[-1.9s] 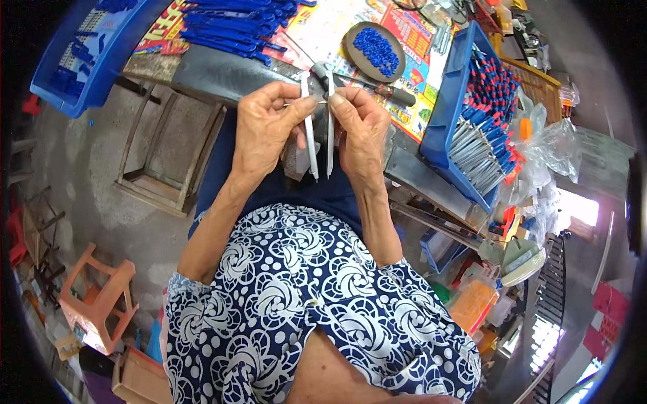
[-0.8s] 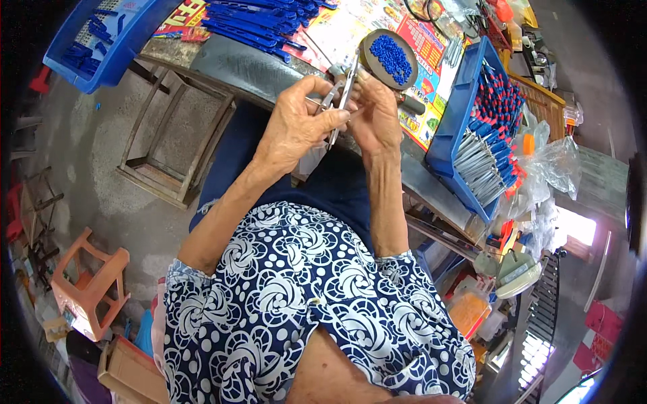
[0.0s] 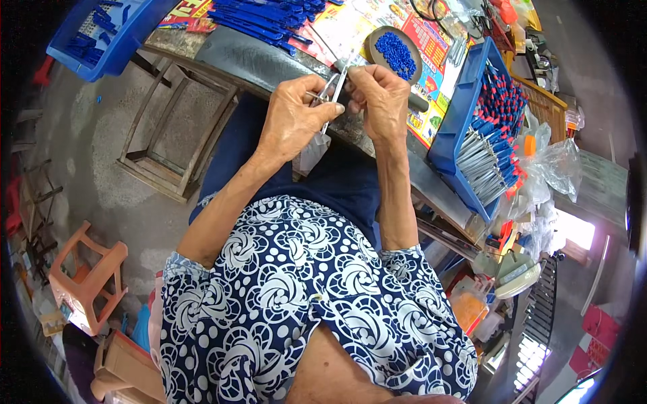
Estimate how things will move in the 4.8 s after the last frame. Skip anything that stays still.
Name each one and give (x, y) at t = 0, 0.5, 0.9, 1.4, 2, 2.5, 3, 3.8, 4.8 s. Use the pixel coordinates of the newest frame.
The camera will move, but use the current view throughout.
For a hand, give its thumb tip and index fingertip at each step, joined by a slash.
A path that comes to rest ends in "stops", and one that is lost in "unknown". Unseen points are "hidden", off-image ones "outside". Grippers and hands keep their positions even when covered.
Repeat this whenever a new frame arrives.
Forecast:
silver compass leg with threaded rod: (323, 96) (292, 103) (293, 102) (289, 102) (298, 106) (315, 92) (298, 94) (298, 94) (311, 96)
silver compass leg: (337, 93) (312, 81) (314, 78) (312, 79) (320, 91) (342, 79) hidden hidden hidden
left hand: (338, 108)/(334, 103) (313, 84)/(311, 78) (310, 90)/(310, 80) (307, 93)/(310, 80) (317, 95)/(320, 83) (335, 84)/(339, 75) (317, 83)/(319, 74) (317, 85)/(318, 78) (319, 101)/(323, 96)
right hand: (354, 69)/(351, 77) (357, 44)/(359, 50) (349, 31)/(358, 38) (348, 38)/(354, 41) (333, 62)/(330, 71) (363, 44)/(355, 52) (451, 46)/(451, 50) (454, 30)/(460, 32) outside

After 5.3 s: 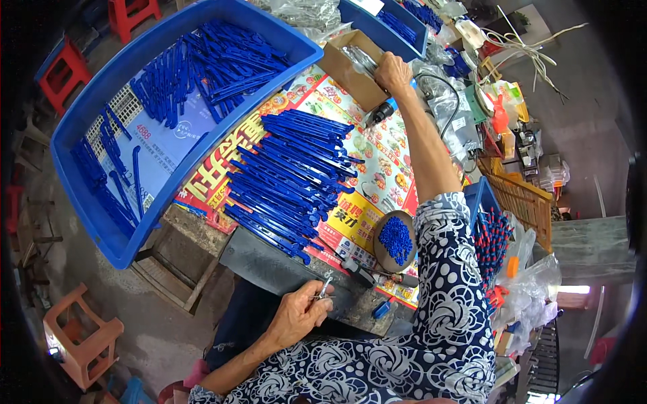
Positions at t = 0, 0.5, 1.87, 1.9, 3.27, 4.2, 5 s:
silver compass leg with threaded rod: (323, 291) (323, 293) (325, 291) (326, 292) (345, 278) (338, 269) (336, 266)
silver compass leg: hidden hidden (384, 48) (391, 45) (359, 298) (354, 288) (353, 284)
left hand: (328, 303)/(330, 292) (328, 303)/(330, 292) (329, 303)/(332, 292) (330, 303)/(332, 292) (367, 269)/(367, 262) (353, 254)/(357, 250) (354, 259)/(355, 247)
right hand: (382, 66)/(383, 66) (373, 71)/(378, 74) (382, 63)/(387, 63) (386, 59)/(390, 60) (368, 315)/(353, 307) (365, 311)/(347, 305) (349, 306)/(352, 305)

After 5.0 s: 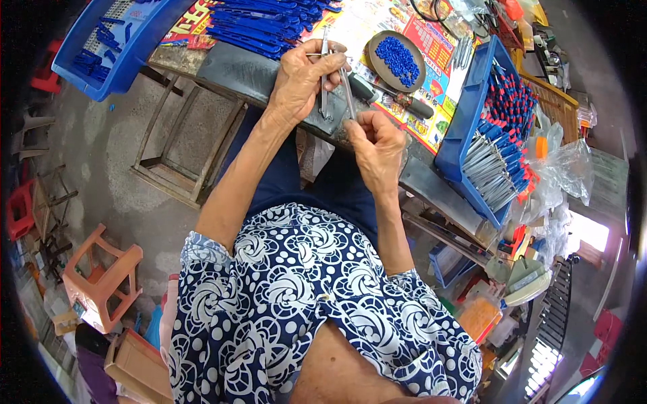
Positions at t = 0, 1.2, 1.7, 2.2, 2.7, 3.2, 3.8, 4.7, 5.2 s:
right hand: (348, 124)/(352, 126) (346, 128)/(350, 121) (345, 129)/(349, 122) (344, 131)/(348, 126) (344, 130)/(349, 125) (357, 126)/(349, 127) (357, 126)/(349, 127) (351, 116)/(347, 120) (354, 79)/(351, 95)

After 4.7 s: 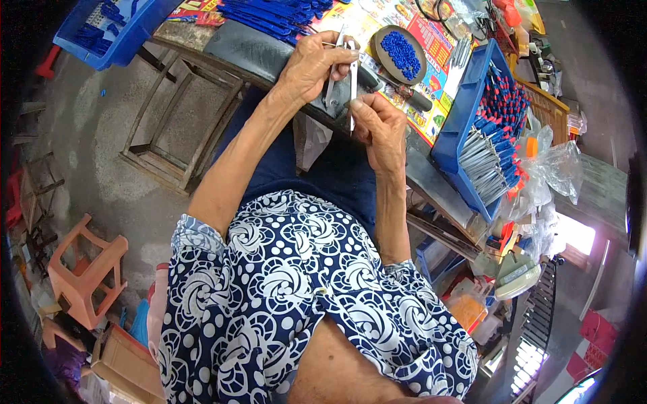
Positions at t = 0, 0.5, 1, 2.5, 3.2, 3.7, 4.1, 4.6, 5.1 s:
right hand: (356, 102)/(352, 106) (361, 66)/(356, 81) (365, 98)/(355, 100) (366, 94)/(356, 96) (365, 88)/(356, 97) (371, 93)/(360, 98) (359, 84)/(351, 88) (363, 78)/(353, 90) (365, 78)/(354, 85)

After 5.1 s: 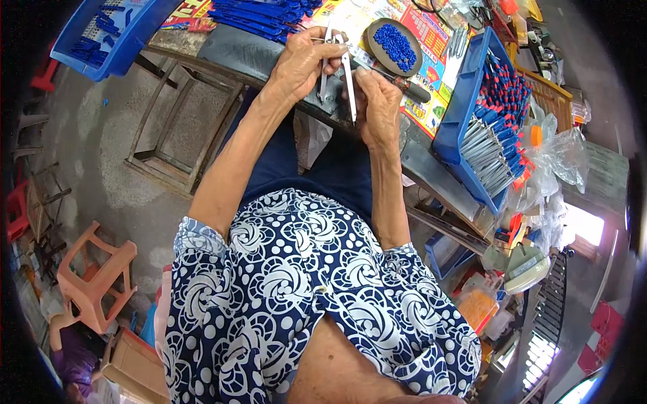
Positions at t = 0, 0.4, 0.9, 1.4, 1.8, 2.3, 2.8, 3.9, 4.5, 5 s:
left hand: (344, 48)/(346, 39) (343, 49)/(346, 41) (344, 46)/(346, 39) (345, 45)/(343, 41) (345, 47)/(345, 41) (341, 41)/(343, 40) (341, 49)/(342, 42) (346, 57)/(349, 50) (346, 61)/(352, 55) (347, 61)/(352, 55)
right hand: (359, 72)/(349, 80) (355, 63)/(341, 70) (365, 79)/(355, 89) (363, 81)/(355, 90) (355, 84)/(350, 89) (361, 82)/(353, 89) (434, 38)/(432, 44) outside outside outside

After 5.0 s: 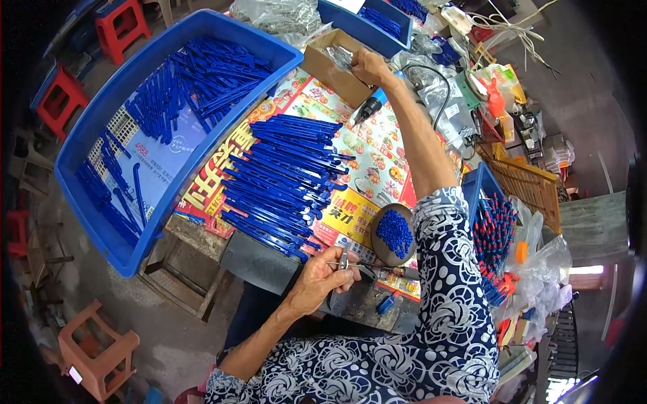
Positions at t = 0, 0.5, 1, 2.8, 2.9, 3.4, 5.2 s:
silver compass leg: hidden (392, 60) (361, 272) (349, 284) stops
left hand: (352, 273)/(356, 259) (350, 269)/(354, 254) (343, 250)/(345, 235) (347, 254)/(349, 238) (347, 254)/(349, 238) (346, 256)/(351, 239) (348, 256)/(353, 242)
right hand: (354, 69)/(355, 66) (395, 69)/(399, 75) (365, 277)/(361, 266) (361, 299)/(345, 295) (361, 300)/(345, 295) (356, 304)/(342, 299) (350, 308)/(345, 306)

